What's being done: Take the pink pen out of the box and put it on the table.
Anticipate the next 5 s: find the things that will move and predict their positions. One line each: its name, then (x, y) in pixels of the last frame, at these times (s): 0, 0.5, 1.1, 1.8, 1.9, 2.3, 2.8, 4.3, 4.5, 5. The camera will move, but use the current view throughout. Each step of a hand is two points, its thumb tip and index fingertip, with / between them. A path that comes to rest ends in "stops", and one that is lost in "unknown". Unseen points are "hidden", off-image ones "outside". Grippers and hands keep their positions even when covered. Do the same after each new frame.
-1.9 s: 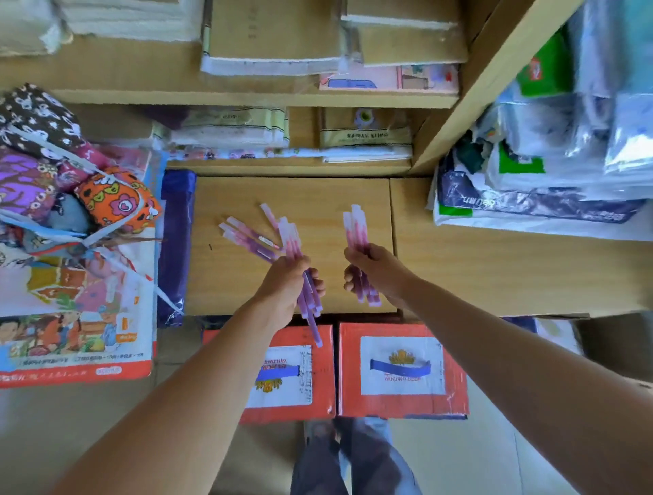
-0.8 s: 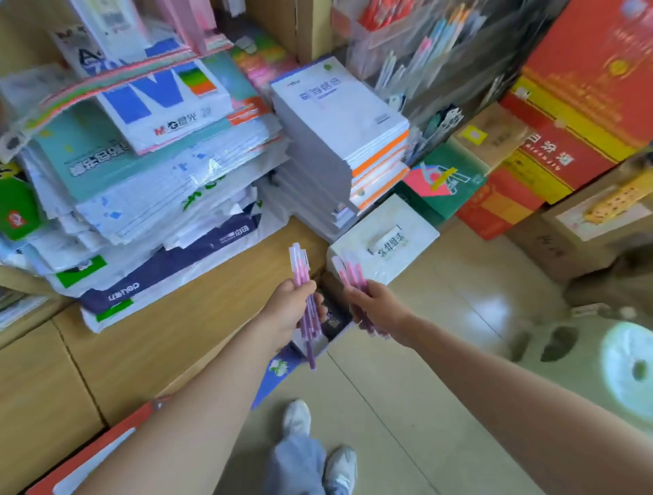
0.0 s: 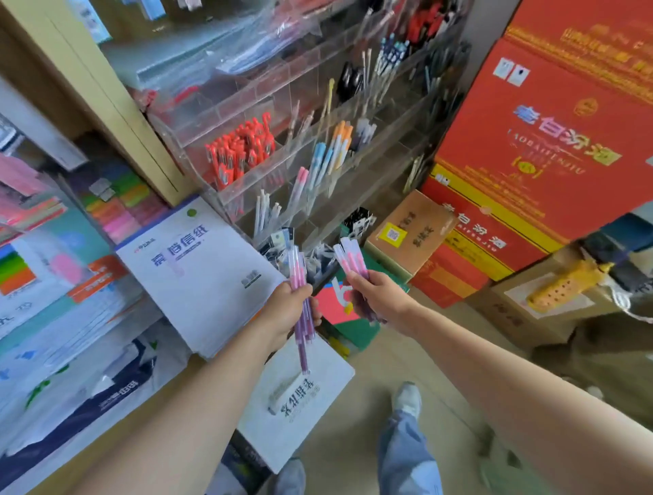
bunch of pink pens: (359, 278) (390, 198) (397, 132) (400, 84) (397, 86) (390, 109) (379, 120) stops
bunch of pink pens: (301, 295) (348, 218) (363, 164) (372, 148) (370, 149) (369, 158) (373, 157) (396, 99) (392, 106) hidden
single pink pen: hidden hidden hidden hidden hidden hidden hidden (378, 170) (376, 167) (380, 146)
left hand: (308, 286)/(310, 290) (351, 209)/(354, 212) (367, 159)/(372, 160) (374, 142)/(377, 142) (373, 142)/(376, 145) (373, 150)/(375, 153) (379, 148)/(378, 153) (377, 156)/(381, 151) (375, 150)/(381, 149) (384, 131)/(388, 135)
right hand: (348, 274)/(349, 298) (378, 195)/(387, 212) (387, 127)/(396, 144) (386, 93)/(390, 95) (383, 97)/(386, 98) (379, 117)/(383, 117) (393, 108)/(402, 101) (387, 101)/(394, 94) (381, 104)/(387, 96) (392, 104)/(395, 101)

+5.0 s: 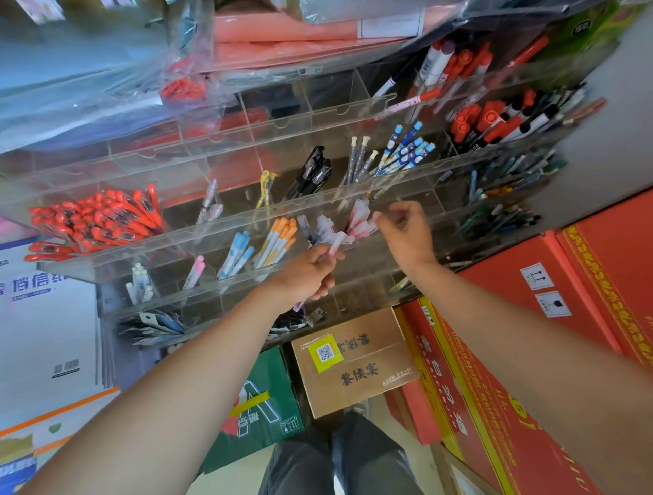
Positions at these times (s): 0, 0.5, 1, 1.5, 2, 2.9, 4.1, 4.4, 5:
single pink pen: (319, 270) (361, 227) (352, 225) hidden hidden hidden hidden hidden hidden
left hand: (333, 254)/(343, 257) (340, 255)/(339, 230) (327, 260)/(322, 236) (321, 267)/(324, 258) (171, 357)/(178, 363) outside outside outside outside
right hand: (374, 215)/(387, 210) (391, 195)/(394, 204) (363, 221)/(362, 215) (356, 226)/(363, 215) (184, 343)/(179, 346) outside outside outside outside

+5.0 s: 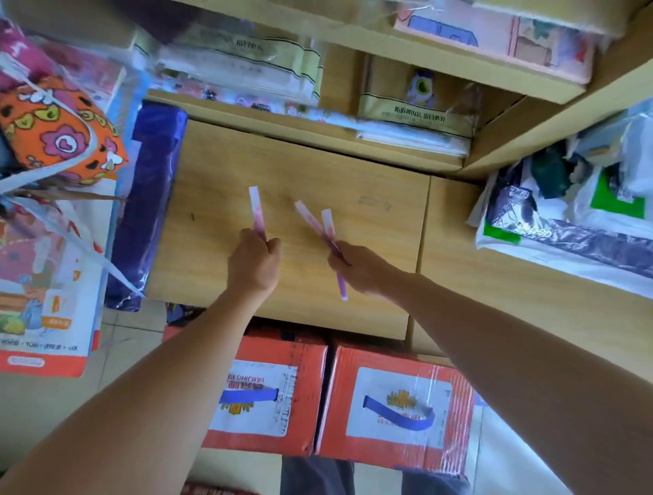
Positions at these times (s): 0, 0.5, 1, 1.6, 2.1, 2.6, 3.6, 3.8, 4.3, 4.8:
pair of pink pens: (261, 233) (511, 292) outside outside outside outside outside outside outside outside
pair of pink pens: (332, 248) (552, 304) outside outside outside outside outside outside outside outside
left hand: (272, 238)/(263, 243) (527, 275)/(530, 295) outside outside outside outside outside outside outside outside
right hand: (330, 255)/(335, 261) (549, 322)/(557, 343) outside outside outside outside outside outside outside outside

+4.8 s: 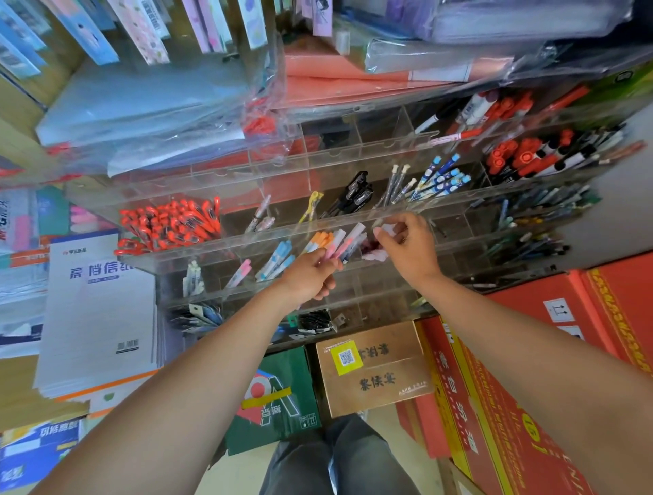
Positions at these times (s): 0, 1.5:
pair of pink pens: (333, 255) (385, 243)
left hand: (335, 258)/(341, 267) (351, 277)/(347, 258)
right hand: (375, 229)/(386, 223) (380, 244)/(385, 234)

